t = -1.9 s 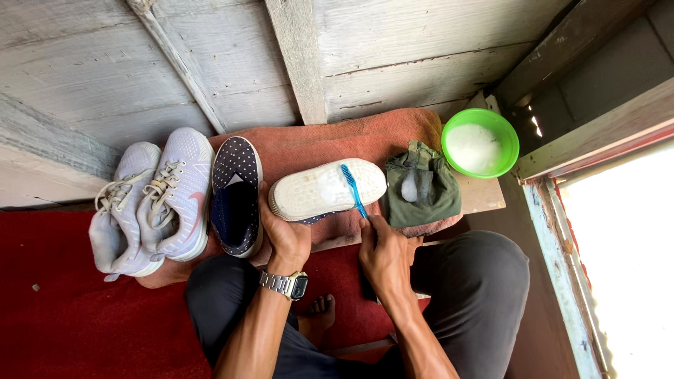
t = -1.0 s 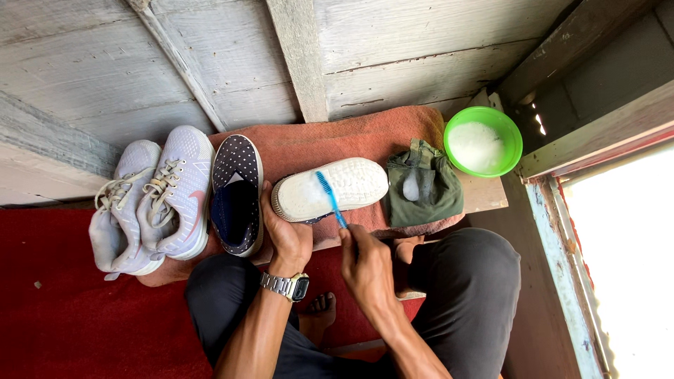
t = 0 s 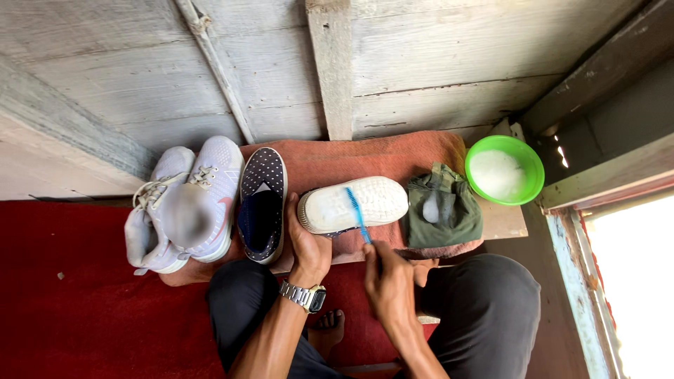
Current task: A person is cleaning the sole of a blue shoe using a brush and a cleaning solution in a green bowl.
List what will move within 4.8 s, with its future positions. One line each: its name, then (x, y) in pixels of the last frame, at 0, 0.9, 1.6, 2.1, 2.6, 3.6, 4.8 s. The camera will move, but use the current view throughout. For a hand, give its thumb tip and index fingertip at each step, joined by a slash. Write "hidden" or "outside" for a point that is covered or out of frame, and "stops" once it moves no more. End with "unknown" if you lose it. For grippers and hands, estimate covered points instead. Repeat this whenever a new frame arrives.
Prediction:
blue toothbrush: (359, 218) (339, 231) (343, 234) (360, 220) (334, 233) (334, 239) (349, 231)
right hand: (368, 248)/(365, 252) (349, 264)/(349, 273) (354, 268)/(354, 267) (366, 251)/(364, 258) (344, 268)/(342, 273) (345, 269)/(342, 270) (361, 264)/(363, 264)

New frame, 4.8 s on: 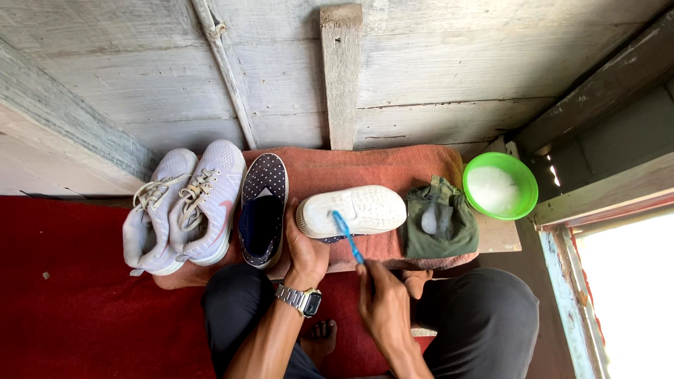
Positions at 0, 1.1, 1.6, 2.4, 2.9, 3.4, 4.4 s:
blue toothbrush: (349, 238) (346, 229) (365, 220) (337, 238) (364, 222) (338, 239) (339, 240)
right hand: (360, 270)/(361, 270) (355, 261)/(351, 261) (371, 252)/(366, 258) (348, 271)/(344, 278) (368, 255)/(363, 255) (349, 272)/(345, 280) (349, 272)/(344, 269)

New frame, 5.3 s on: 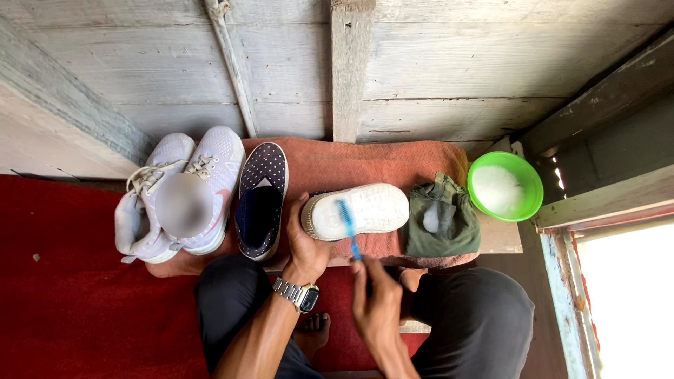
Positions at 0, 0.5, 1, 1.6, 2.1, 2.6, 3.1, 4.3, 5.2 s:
blue toothbrush: (351, 231) (388, 219) (368, 221) (358, 225) (339, 240) (336, 242) (347, 231) (338, 240) (346, 232)
right hand: (357, 267)/(351, 263) (389, 251)/(377, 252) (372, 255)/(366, 257) (364, 258)/(356, 255) (348, 274)/(342, 268) (346, 276)/(345, 265) (355, 265)/(349, 258) (348, 275)/(340, 266) (354, 267)/(346, 269)

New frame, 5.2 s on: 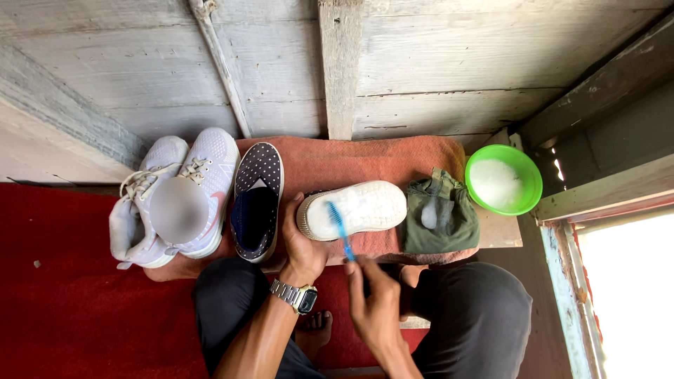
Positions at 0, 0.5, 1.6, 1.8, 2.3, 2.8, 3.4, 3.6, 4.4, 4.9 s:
blue toothbrush: (342, 232) (356, 222) (348, 229) (350, 226) (339, 238) (354, 226) (341, 231) stops
right hand: (351, 267)/(343, 269) (362, 256)/(356, 253) (356, 263)/(348, 260) (359, 258)/(352, 256) (351, 272)/(344, 267) (362, 258)/(354, 258) (353, 263)/(346, 261) (354, 267)/(348, 264) (351, 262)/(346, 255) (351, 268)/(345, 266)

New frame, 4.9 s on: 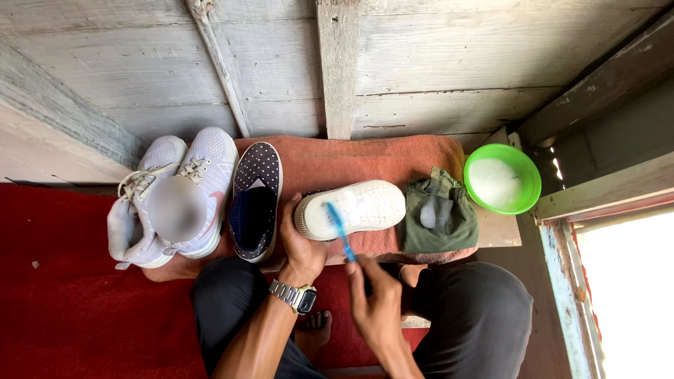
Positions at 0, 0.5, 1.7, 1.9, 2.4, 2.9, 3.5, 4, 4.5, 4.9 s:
blue toothbrush: (341, 233) (353, 223) (363, 224) (369, 220) (342, 230) (358, 221) (363, 220) (338, 235) (357, 222) (349, 228)
right hand: (349, 267)/(344, 265) (361, 256)/(355, 254) (369, 256)/(359, 258) (370, 253)/(361, 253) (351, 265)/(345, 257) (364, 255)/(356, 252) (369, 253)/(363, 250) (349, 268)/(344, 261) (364, 255)/(358, 252) (357, 263)/(350, 256)

